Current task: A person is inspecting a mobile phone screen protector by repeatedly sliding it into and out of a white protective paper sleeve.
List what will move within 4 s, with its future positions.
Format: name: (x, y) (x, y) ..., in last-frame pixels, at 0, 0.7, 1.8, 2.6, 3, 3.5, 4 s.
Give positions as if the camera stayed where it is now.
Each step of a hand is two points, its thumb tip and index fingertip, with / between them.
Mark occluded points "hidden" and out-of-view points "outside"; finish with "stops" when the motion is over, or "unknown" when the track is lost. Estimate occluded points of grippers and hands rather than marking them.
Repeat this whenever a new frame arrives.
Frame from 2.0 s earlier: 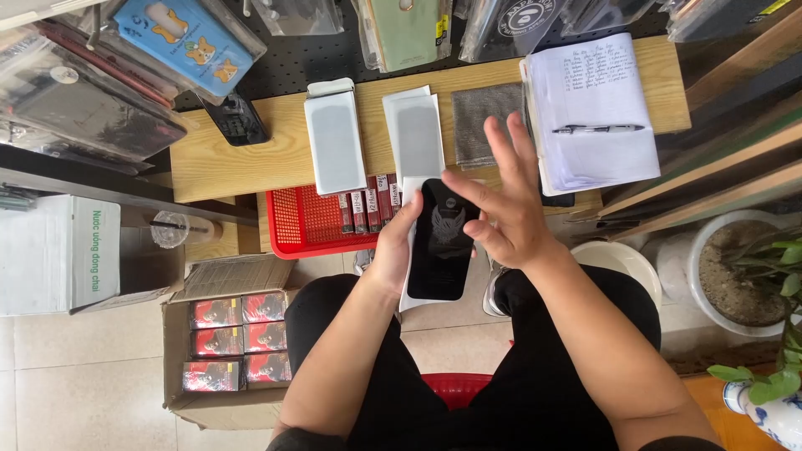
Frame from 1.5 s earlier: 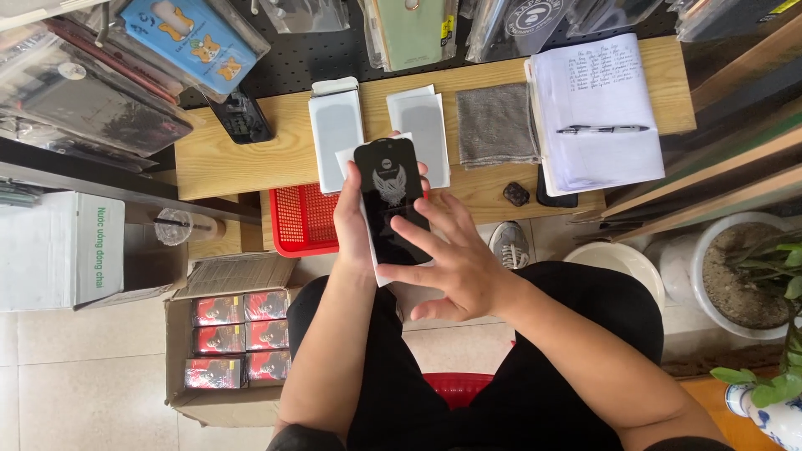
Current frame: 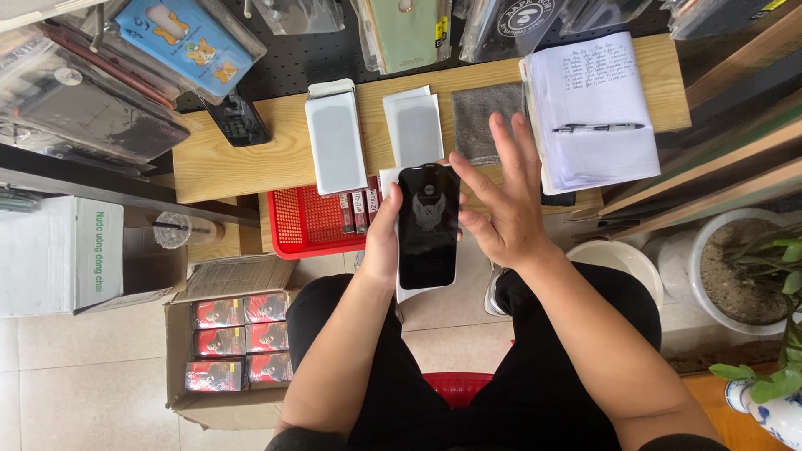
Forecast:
black screen protector with eagle print: (427, 227) (392, 205) (360, 192) (385, 195) (430, 225) (450, 222) (477, 216)
white paper sleeve: (401, 241) (389, 215) (376, 226) (369, 215) (408, 221) (427, 221) (420, 211)
left hand: (392, 181)/(447, 176) (353, 168)/(406, 156) (302, 169)/(334, 135) (338, 161)/(354, 132) (410, 182)/(419, 147) (470, 222)/(439, 150) (442, 205)/(430, 152)
right hand: (460, 218)/(450, 156) (442, 240)/(415, 189) (437, 266)/(413, 212) (425, 300)/(397, 256) (453, 258)/(420, 214) (463, 208)/(462, 148) (507, 167)/(475, 133)

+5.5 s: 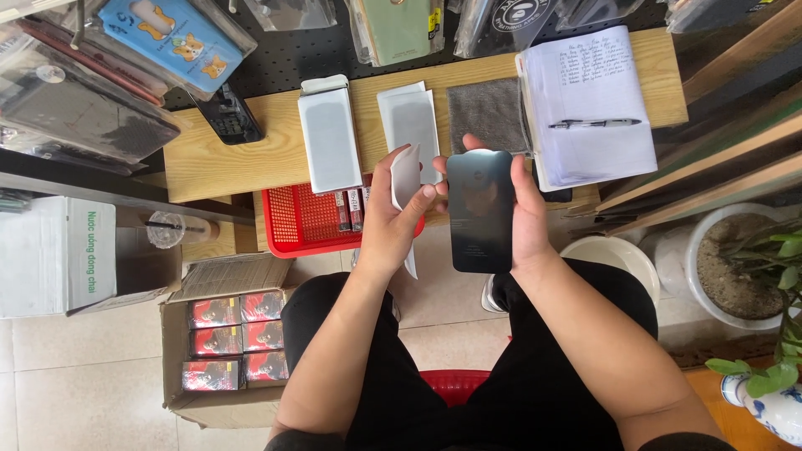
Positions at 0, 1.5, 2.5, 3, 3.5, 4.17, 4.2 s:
black screen protector with eagle print: (480, 212) (474, 211) (420, 206) stops
white paper sleeve: (406, 200) (410, 202) (401, 239) stops
left hand: (430, 187)/(409, 150) (439, 185)/(408, 151) (387, 194)/(439, 170) stops
right hand: (520, 156)/(465, 138) (497, 165)/(468, 140) (462, 189)/(445, 183) (463, 195)/(448, 189) stops

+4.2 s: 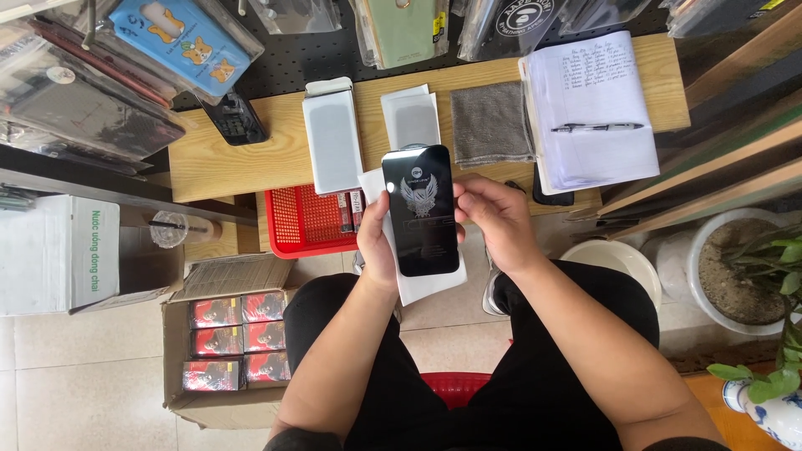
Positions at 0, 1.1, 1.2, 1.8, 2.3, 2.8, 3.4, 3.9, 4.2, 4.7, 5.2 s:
black screen protector with eagle print: (421, 210) (430, 209) (441, 205) (547, 159) (500, 161) (454, 172) hidden hidden hidden hidden hidden
white paper sleeve: (403, 238) (404, 234) (421, 218) (433, 193) (449, 199) (444, 223) (437, 224) (404, 217) (439, 202) (459, 218) (439, 240)
left hand: (385, 191)/(441, 176) (408, 207)/(436, 177) (430, 201)/(446, 164) (442, 190)/(442, 188) (444, 200)/(448, 191) (450, 197)/(445, 201) (444, 187)/(439, 191) (325, 155)/(362, 156) (423, 179)/(422, 194) (463, 198)/(441, 212) (418, 179)/(426, 203)
right hand: (460, 198)/(451, 194) (476, 180)/(466, 162) (466, 195)/(467, 147) (615, 132)/(586, 104) (524, 152)/(548, 120) (461, 192)/(469, 150) (447, 209)/(450, 164) (405, 273)/(408, 283) (432, 219)/(421, 226) (476, 168)/(481, 184) (462, 178)/(462, 198)

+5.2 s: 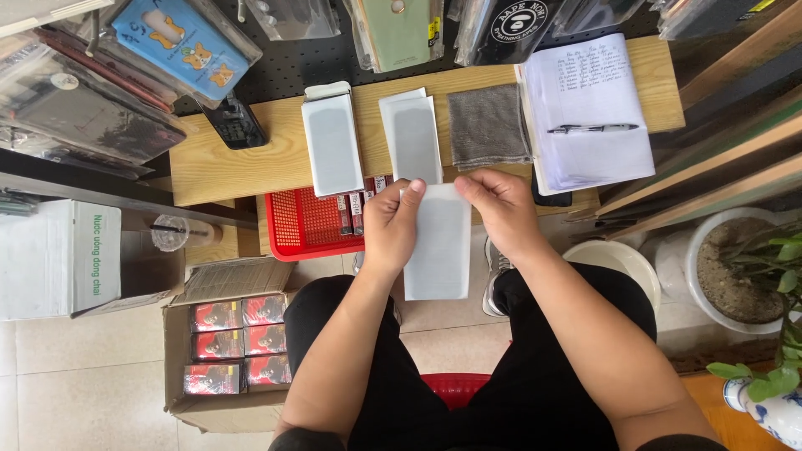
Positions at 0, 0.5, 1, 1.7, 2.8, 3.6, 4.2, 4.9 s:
white paper sleeve: (437, 241) (401, 211) (409, 159) (331, 139) stops
white paper sleeve: (414, 139) (414, 139) (414, 139) (414, 139) (416, 154) (370, 192) (380, 199) (458, 241)
black screen protector with eagle print: hidden hidden hidden hidden hidden hidden (406, 135) (469, 168)
left hand: (416, 181)/(425, 204) (351, 158)/(373, 177) (398, 176)/(366, 134) (344, 161)/(322, 147) (364, 198)/(324, 179) (349, 168)/(390, 122) (388, 162)/(449, 165) (464, 229)/(482, 207)
right hand: (459, 179)/(460, 198) (406, 249)/(408, 265) (424, 200)/(426, 222) (427, 208)/(427, 209) (444, 190)/(447, 196) (411, 235)/(412, 250) (414, 233)/(411, 231) (512, 167)/(452, 142)

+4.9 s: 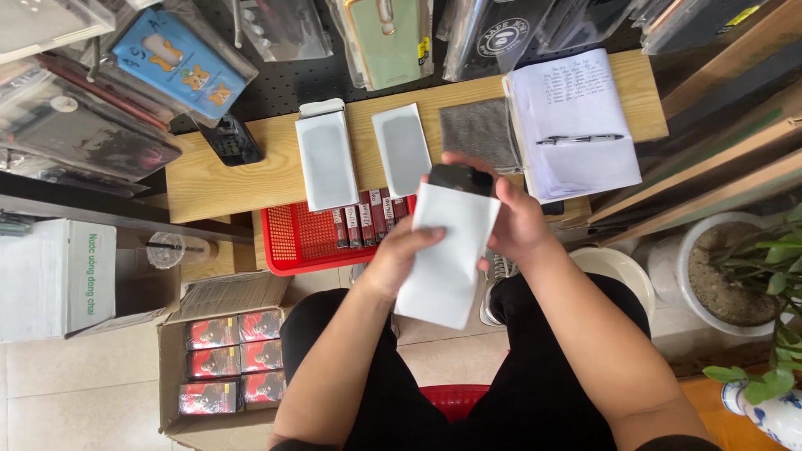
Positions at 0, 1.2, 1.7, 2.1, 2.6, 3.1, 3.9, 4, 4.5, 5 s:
white paper sleeve: (447, 256) (451, 277) (441, 257) (420, 253) (393, 238) (363, 228) (410, 253) (408, 255) (365, 226) (410, 250)
black screen protector with eagle print: (461, 180) (455, 234) (445, 242) (426, 232) (402, 222) (377, 214) (429, 238) (435, 243) (383, 213) (425, 235)
left hand: (458, 240)/(475, 218) (430, 203)/(489, 208) (416, 195)/(470, 202) (393, 191)/(446, 192) (361, 174)/(411, 165) (336, 176)/(394, 166) (395, 190)/(448, 188) (407, 201)/(452, 200) (337, 176)/(387, 149) (398, 193)/(444, 183)
right hand: (502, 179)/(444, 156) (494, 164)/(458, 151) (487, 168)/(447, 161) (450, 227)/(436, 169) (417, 281)/(385, 235) (402, 314)/(368, 267) (448, 249)/(415, 203) (455, 236)/(427, 186) (406, 331)/(369, 283) (428, 267)/(397, 222)

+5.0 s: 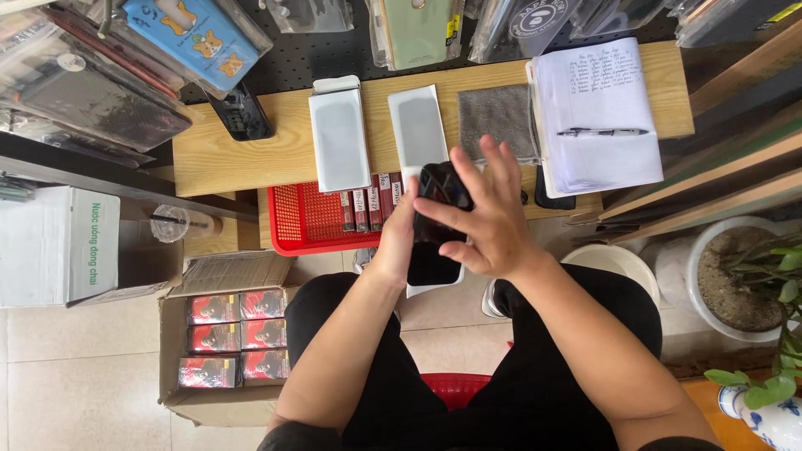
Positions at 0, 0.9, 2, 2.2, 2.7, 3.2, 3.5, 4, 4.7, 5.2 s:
white paper sleeve: (424, 238) (422, 241) (417, 223) (401, 218) (388, 209) (383, 212) (389, 215) (386, 221) (384, 213) (435, 220)
black screen protector with eagle print: (440, 223) (443, 224) (423, 209) (396, 193) (377, 189) (388, 186) (398, 191) (380, 192) (408, 193) (463, 226)
left hand: (415, 178)/(462, 170) (419, 182)/(460, 177) (388, 161)/(434, 160) (353, 153)/(405, 152) (337, 154)/(395, 142) (330, 154)/(365, 123) (341, 158)/(372, 125) (321, 159)/(362, 126) (367, 156)/(384, 125) (475, 228)/(461, 154)
right hand: (443, 256)/(413, 208) (461, 219)/(450, 158) (482, 223)/(442, 169) (458, 258)/(418, 203) (457, 283)/(412, 227) (424, 299)/(401, 249) (427, 303)/(405, 254) (454, 284)/(430, 235) (445, 308)/(413, 263) (488, 242)/(453, 200)

